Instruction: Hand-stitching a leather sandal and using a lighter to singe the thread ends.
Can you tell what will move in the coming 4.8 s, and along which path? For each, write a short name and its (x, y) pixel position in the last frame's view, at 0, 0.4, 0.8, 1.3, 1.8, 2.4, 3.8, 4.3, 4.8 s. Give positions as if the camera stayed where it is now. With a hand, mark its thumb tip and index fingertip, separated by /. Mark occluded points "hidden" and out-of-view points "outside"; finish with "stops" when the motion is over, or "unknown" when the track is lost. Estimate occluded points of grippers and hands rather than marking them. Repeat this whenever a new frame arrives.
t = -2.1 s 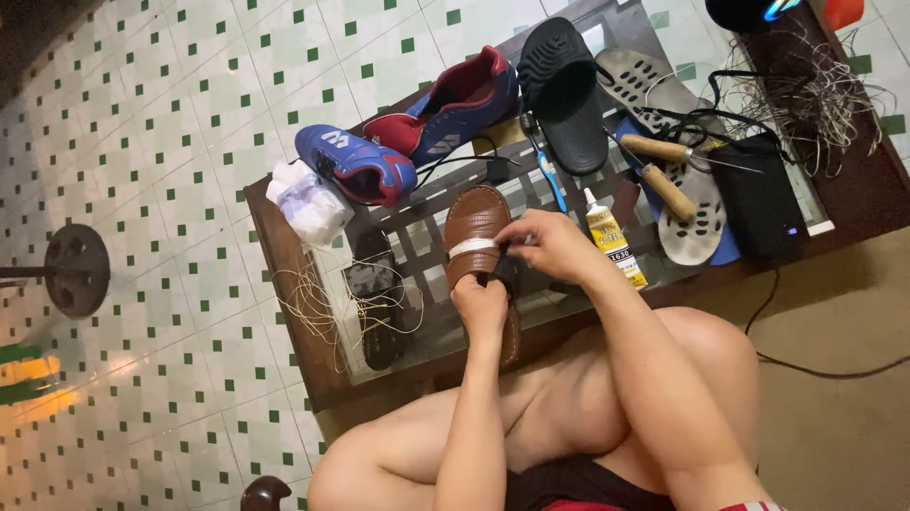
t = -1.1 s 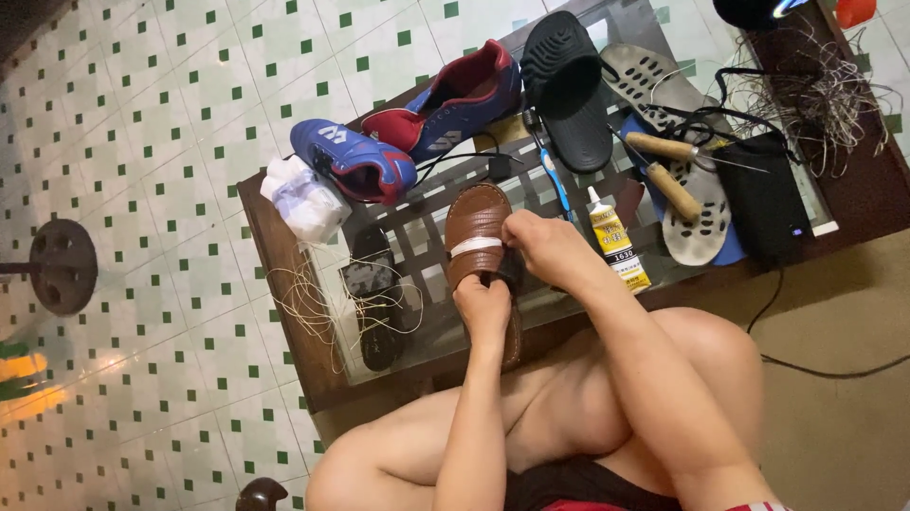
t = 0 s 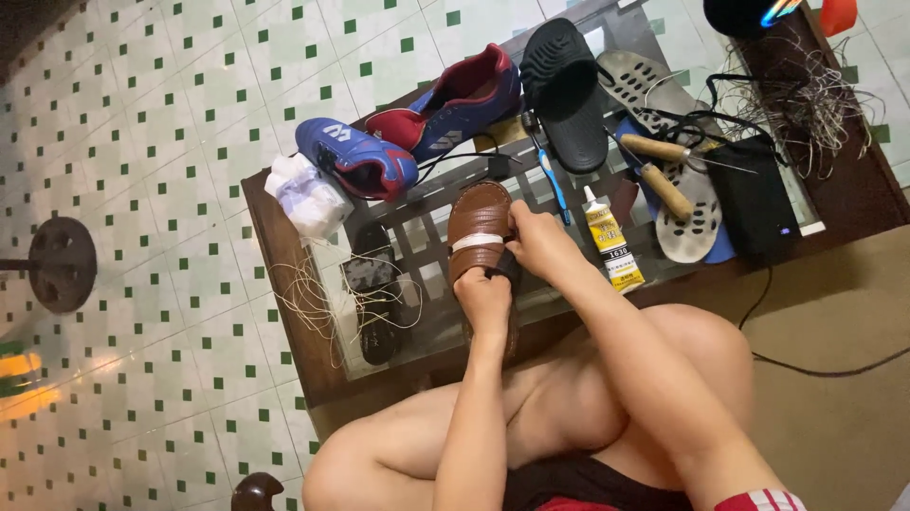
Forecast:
brown leather sandal with white stripe: (479, 247) (479, 251) (485, 271) (486, 275) (486, 275) (481, 246) stops
sewing needle with dark thread: hidden hidden hidden (474, 413) (502, 304) (523, 222) (516, 223) (517, 224) hidden
left hand: (488, 274)/(495, 274) (482, 279)/(487, 288) (470, 324)/(476, 323) (475, 436)/(475, 429) (531, 389)/(535, 382) (489, 270)/(495, 271) (500, 248)/(510, 272) (505, 236)/(501, 256) (503, 239)/(501, 258)
right hand: (510, 242)/(516, 226) (518, 241)/(519, 232) (521, 235)/(521, 228) (518, 300)/(486, 281) (537, 221)/(531, 230) (548, 194)/(543, 206) (540, 200)/(533, 211) (542, 201)/(535, 210) (561, 208)/(564, 191)

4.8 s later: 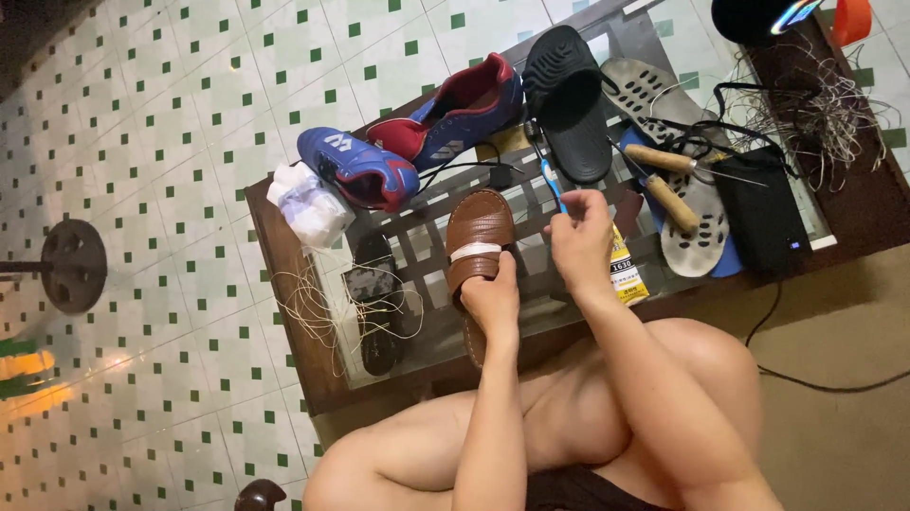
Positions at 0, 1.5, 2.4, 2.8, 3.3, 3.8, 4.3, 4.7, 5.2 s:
brown leather sandal with white stripe: (479, 257) (479, 257) (481, 263) (479, 262) (480, 266) stops
left hand: (504, 250)/(502, 269) (504, 254)/(499, 270) (499, 287)/(511, 293) (491, 286)/(495, 277) (493, 280)/(495, 295) (471, 319)/(473, 320) (480, 376)/(487, 374) (531, 377)/(536, 374) (510, 298)/(495, 285)
right hand: (563, 221)/(566, 203) (521, 262)/(502, 257) (518, 264)/(502, 265) (519, 264)/(505, 267) (518, 262)/(503, 267) (517, 262)/(503, 265) (526, 253)/(511, 255) (513, 312)/(504, 305) (531, 221)/(529, 228)

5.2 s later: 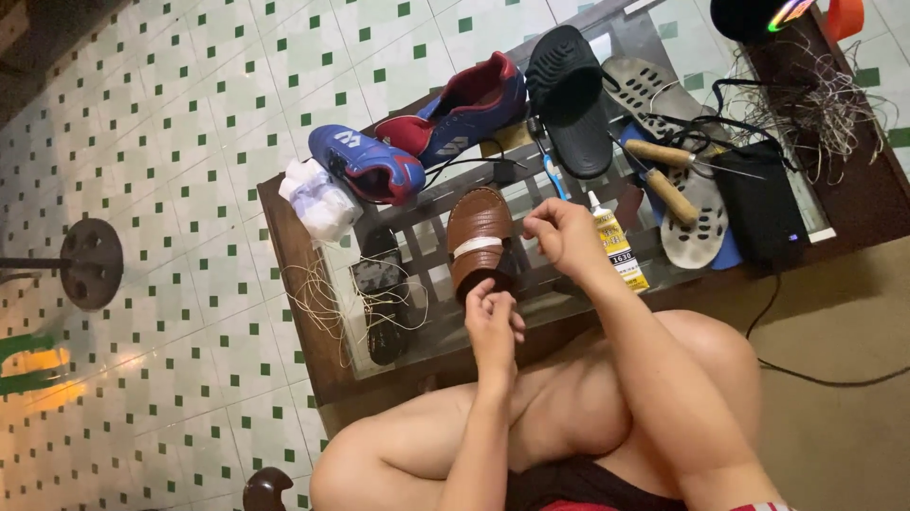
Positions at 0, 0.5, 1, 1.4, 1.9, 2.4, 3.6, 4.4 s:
left hand: (506, 295)/(493, 284) (498, 265)/(506, 285) (502, 249)/(501, 265) (504, 245)/(498, 261) (500, 249)/(503, 271) (499, 272)/(501, 279) (469, 292)/(479, 290) (511, 304)/(493, 291)
right hand: (527, 221)/(526, 228) (521, 216)/(523, 217) (521, 215)/(520, 219) (567, 211)/(549, 192) (524, 258)/(509, 254) (514, 244)/(505, 255) (533, 240)/(529, 243) (514, 237)/(517, 238)

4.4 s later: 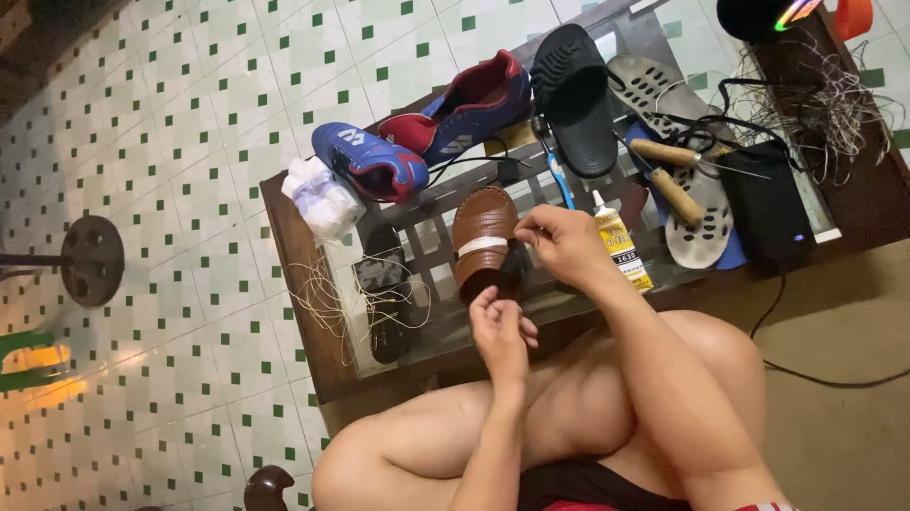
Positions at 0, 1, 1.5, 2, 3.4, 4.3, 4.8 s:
sewing needle with dark thread: hidden hidden (524, 214) (521, 213) (504, 242) hidden hidden
left hand: (514, 304)/(495, 291) (497, 259)/(506, 282) (505, 260)/(502, 267) (512, 254)/(507, 260) (501, 253)/(509, 264) (492, 273)/(499, 278) (498, 277)/(507, 284)
right hand: (518, 237)/(520, 238) (524, 219)/(529, 226) (528, 214)/(534, 221) (527, 210)/(531, 212) (517, 257)/(505, 248) (508, 245)/(507, 253) (512, 283)/(516, 249)

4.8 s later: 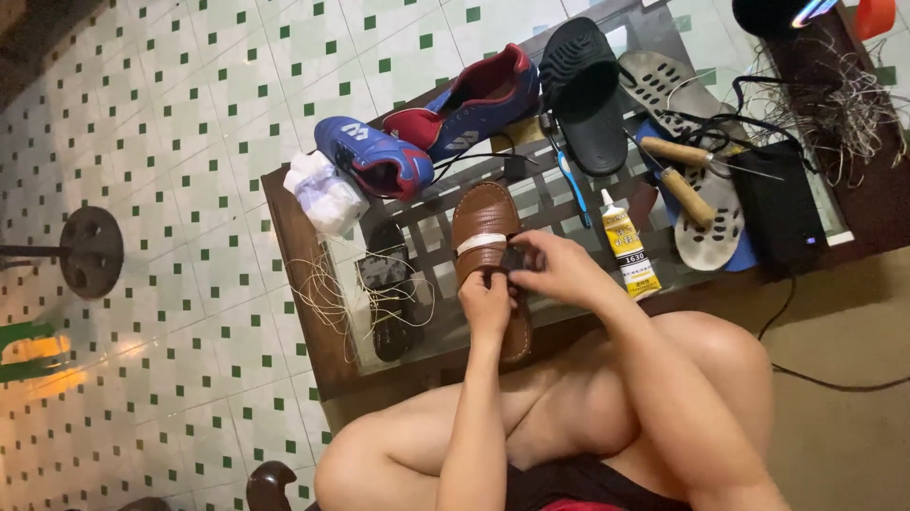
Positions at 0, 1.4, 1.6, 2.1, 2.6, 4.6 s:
brown leather sandal with white stripe: (486, 253) (483, 252) (483, 254) (488, 261) (489, 261) (496, 271)
left hand: (497, 275)/(506, 282) (501, 271)/(512, 285) (500, 274)/(509, 287) (490, 285)/(499, 288) (495, 290)/(504, 291) (387, 314)/(393, 315)
right hand: (511, 282)/(516, 247) (524, 266)/(525, 262) (524, 255)/(522, 254) (534, 254)/(526, 247) (520, 265)/(512, 255) outside

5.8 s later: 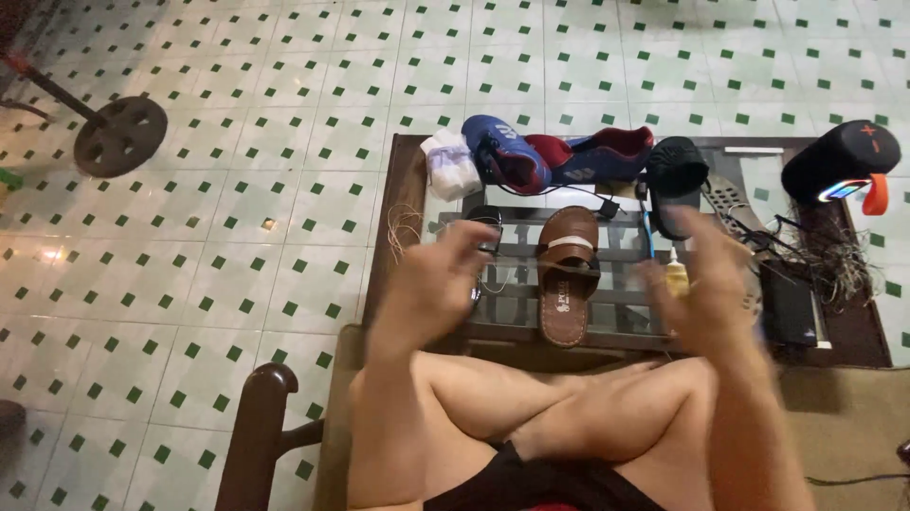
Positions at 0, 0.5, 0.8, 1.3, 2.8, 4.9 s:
long beige thread: (495, 273) (584, 210) (582, 208) (565, 220) stops
left hand: (477, 264)/(487, 235) (474, 241)/(477, 241) (478, 225)/(479, 235) (493, 220)/(498, 242) (561, 271)/(568, 227) (557, 278)/(579, 236)
right hand: (649, 271)/(673, 216) (699, 191)/(684, 206) (694, 208)/(687, 212) (677, 233)/(672, 223) (563, 248)/(566, 223) (579, 293)/(575, 279)

